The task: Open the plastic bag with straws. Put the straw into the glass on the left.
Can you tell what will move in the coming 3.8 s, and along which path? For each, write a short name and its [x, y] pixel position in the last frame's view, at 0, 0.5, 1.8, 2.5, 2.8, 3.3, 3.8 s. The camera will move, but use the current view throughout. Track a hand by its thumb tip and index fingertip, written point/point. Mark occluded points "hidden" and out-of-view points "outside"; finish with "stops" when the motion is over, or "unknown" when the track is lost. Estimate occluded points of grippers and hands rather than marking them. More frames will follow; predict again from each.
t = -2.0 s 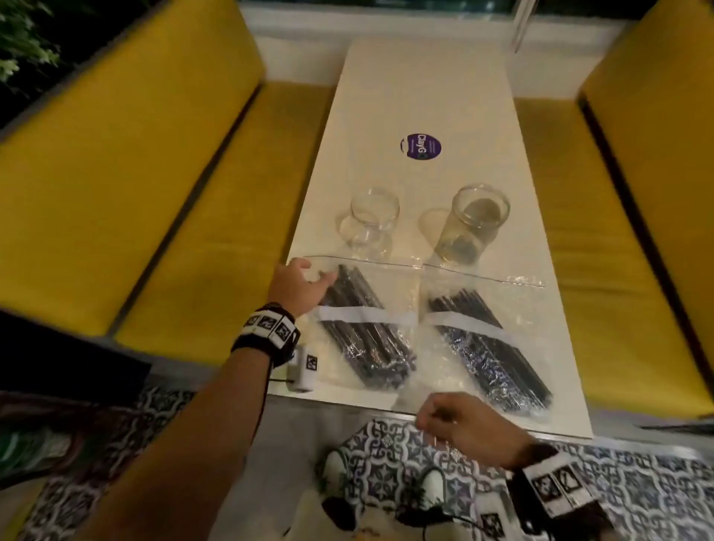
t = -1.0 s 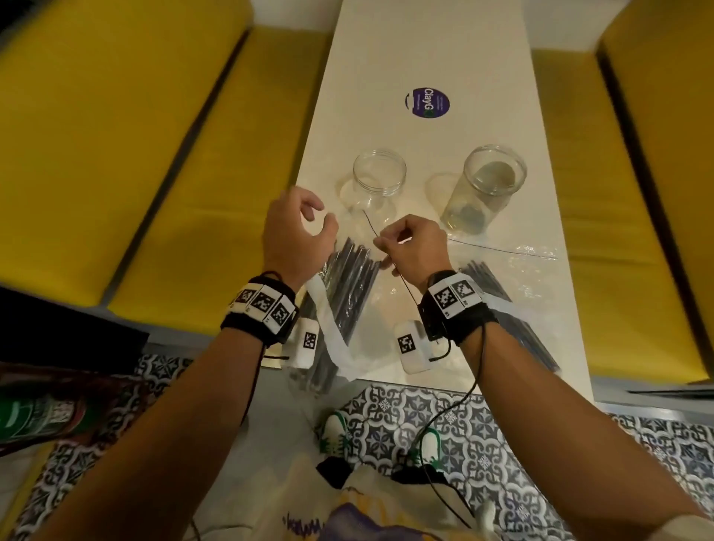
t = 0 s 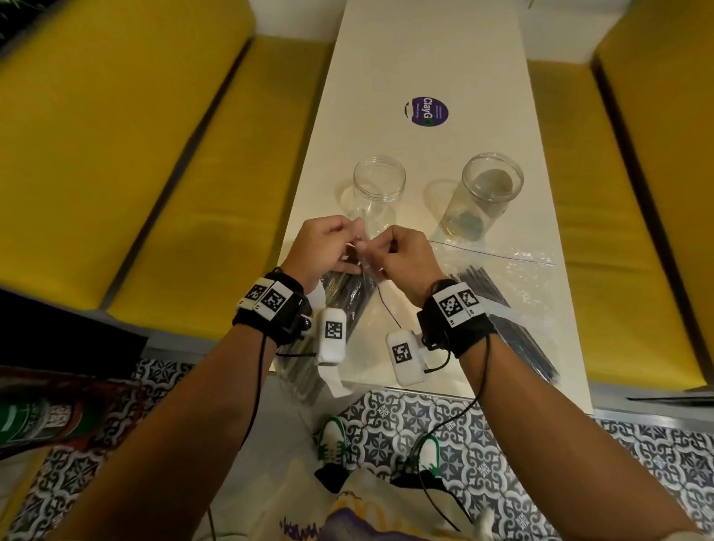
clear plastic zip bag: [346, 307] [352, 306] [361, 297] [366, 280] [370, 282] [365, 278] [357, 274]
bundle of thick black straws: [338, 307] [339, 309] [343, 300] [363, 280] [366, 282] [366, 278] [354, 274]
left hand: [359, 222]/[363, 239] [366, 230]/[366, 251] [362, 227]/[363, 238] [332, 242]/[331, 245] [325, 224]/[328, 227] [319, 211]/[337, 227] [334, 208]/[349, 233]
right hand: [358, 246]/[371, 253] [373, 229]/[371, 252] [376, 240]/[376, 253] [412, 253]/[411, 232] [428, 246]/[433, 217] [367, 265]/[401, 223] [336, 296]/[362, 224]

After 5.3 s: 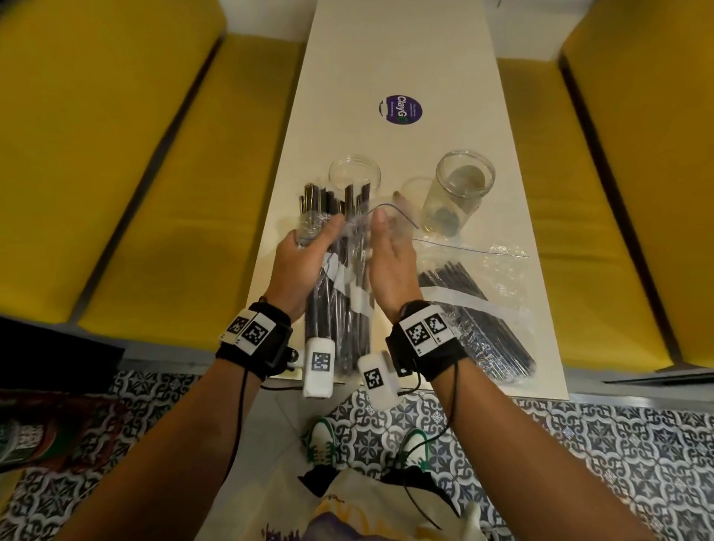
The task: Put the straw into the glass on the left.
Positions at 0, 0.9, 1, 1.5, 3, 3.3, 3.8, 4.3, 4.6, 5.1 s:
clear plastic zip bag: [344, 284] [335, 269] [338, 274] [327, 277] [395, 200] [416, 173] [408, 103] [404, 123] [387, 119] [365, 133]
bundle of thick black straws: [338, 273] [331, 259] [332, 263] [322, 263] [375, 212] [404, 180] [405, 118] [404, 138] [387, 139] [373, 151]
left hand: [340, 217]/[345, 227] [343, 218]/[345, 220] [342, 213]/[349, 219] [312, 211]/[332, 209] [367, 198]/[361, 222] [377, 179]/[401, 200] [354, 202]/[306, 175] [375, 199]/[333, 163] [372, 198]/[328, 154] [374, 198]/[336, 171]
right hand: [378, 208]/[358, 199] [312, 269]/[341, 211] [314, 297]/[341, 217] [307, 299]/[324, 233] [407, 167]/[430, 145] [446, 113]/[463, 101] [454, 48]/[466, 31] [448, 75]/[457, 66] [425, 57]/[433, 50] [388, 88]/[395, 81]

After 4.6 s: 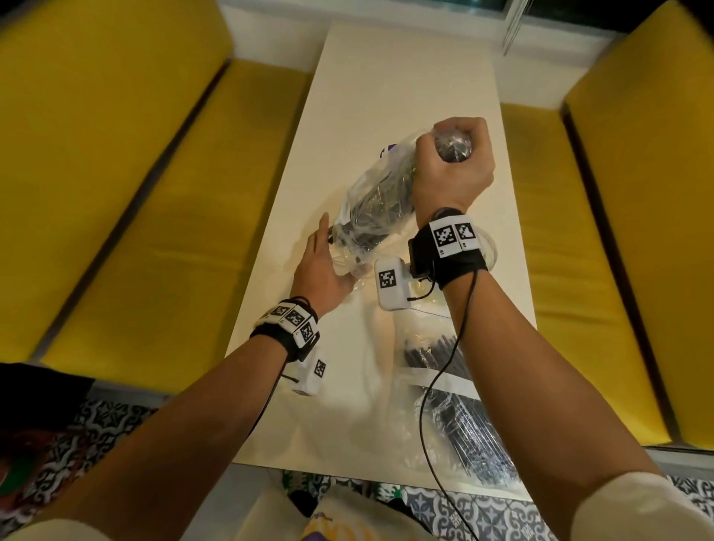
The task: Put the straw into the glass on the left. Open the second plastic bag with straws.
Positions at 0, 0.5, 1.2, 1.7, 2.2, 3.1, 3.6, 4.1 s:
clear plastic zip bag: [385, 199] [360, 214] [354, 221] [353, 216] [350, 201] [429, 262] [344, 358] [348, 383]
bundle of thick black straws: [385, 203] [369, 214] [359, 219] [357, 220] [353, 225] stops
left hand: [365, 267]/[322, 216] [367, 266]/[330, 231] [366, 273]/[340, 245] [372, 274]/[336, 251] [376, 273]/[341, 245] [313, 276]/[312, 267] [335, 327]/[337, 318] [335, 351]/[349, 345]
right hand: [430, 141]/[439, 136] [388, 171]/[396, 165] [338, 171]/[355, 159] [368, 187]/[386, 158] [382, 201]/[387, 162] [495, 221]/[491, 221] [352, 363]/[359, 328] [385, 359]/[364, 344]

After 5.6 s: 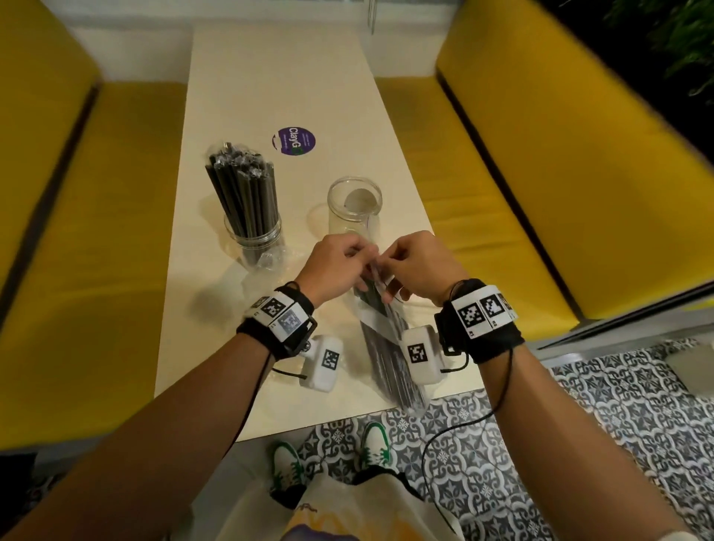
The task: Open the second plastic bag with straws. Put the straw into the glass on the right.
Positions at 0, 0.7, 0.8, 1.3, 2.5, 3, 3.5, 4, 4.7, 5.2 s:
clear plastic zip bag: [386, 332] [374, 322] [366, 323] [369, 314] [370, 271] [374, 272] [371, 269] [389, 251] [391, 266] [377, 268]
bundle of thin black straws: [386, 344] [372, 336] [365, 336] [367, 329] [369, 285] [369, 288] [369, 289] [389, 267] [394, 262] [375, 261]
left hand: [372, 250]/[372, 262] [359, 237]/[364, 254] [357, 233]/[360, 254] [366, 219]/[368, 246] [349, 240]/[358, 248] [333, 209]/[361, 224] [340, 223]/[358, 238] [363, 215]/[371, 230] [362, 208]/[378, 213] [397, 200]/[373, 208]
right hand: [379, 258]/[385, 273] [369, 230]/[375, 256] [369, 231]/[373, 255] [376, 234]/[377, 257] [385, 253]/[382, 245] [415, 248]/[408, 234] [357, 297]/[394, 222] [383, 263]/[406, 228] [390, 241]/[419, 205] [385, 227]/[373, 223]

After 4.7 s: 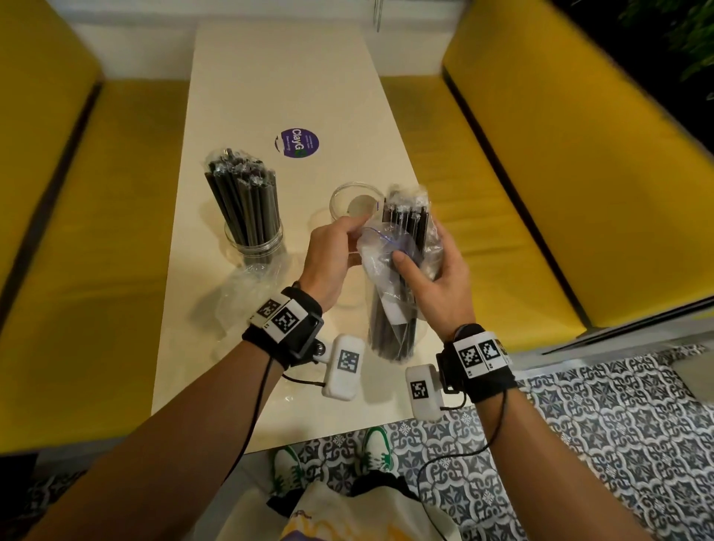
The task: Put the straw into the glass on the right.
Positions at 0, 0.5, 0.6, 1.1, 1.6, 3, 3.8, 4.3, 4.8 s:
clear plastic zip bag: [396, 281] [382, 285] [375, 290] [375, 278] [363, 239] [407, 151] [358, 169] [363, 157] [358, 157]
bundle of thin black straws: [399, 277] [381, 277] [373, 284] [372, 270] [355, 234] [410, 153] [359, 176] [362, 165] [355, 196]
left hand: [366, 219]/[383, 224] [404, 214]/[377, 219] [399, 222]/[378, 216] [385, 206]/[385, 211] [342, 178]/[339, 188] [382, 236]/[316, 193] [361, 245]/[346, 242] [380, 227]/[351, 222] [374, 227]/[351, 214]
right hand: [395, 254]/[425, 216] [390, 240]/[377, 235] [382, 240]/[365, 233] [386, 241]/[382, 226] [387, 265]/[406, 231] [446, 93]/[469, 79] [344, 106]/[356, 101] [368, 141]/[376, 93] [357, 149]/[375, 96]

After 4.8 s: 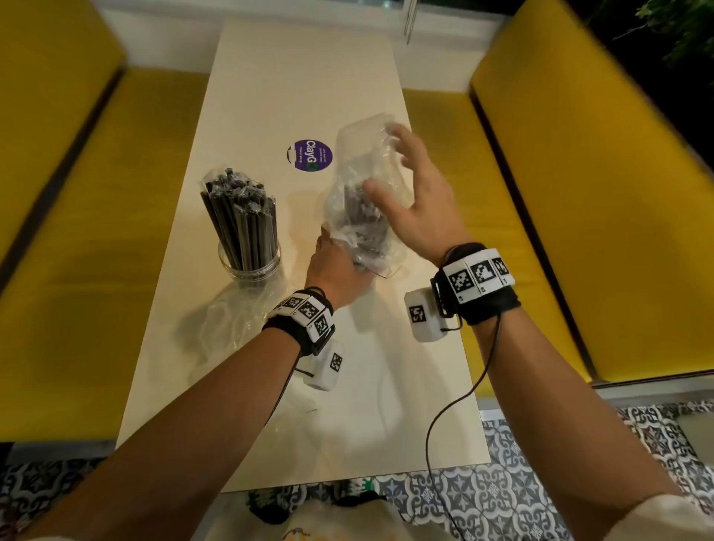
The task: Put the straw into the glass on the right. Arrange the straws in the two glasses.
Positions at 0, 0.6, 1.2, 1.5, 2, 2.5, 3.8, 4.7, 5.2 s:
clear plastic zip bag: [366, 192] [410, 144] [372, 306] [360, 341] [352, 358] [354, 337] stops
left hand: [377, 264]/[355, 244] [368, 271]/[321, 226] [357, 309]/[348, 286] [347, 332]/[346, 323] [336, 361]/[346, 339] [326, 294]/[333, 270] [378, 258]/[341, 218] [374, 257]/[333, 211] [372, 257]/[332, 211]
right hand: [365, 187]/[391, 131] [425, 160]/[461, 106] [376, 325]/[372, 317] [360, 350]/[373, 324] [364, 345]/[356, 341] [391, 299]/[380, 291] [350, 195]/[356, 175] [339, 190]/[337, 187] [342, 187]/[359, 161]

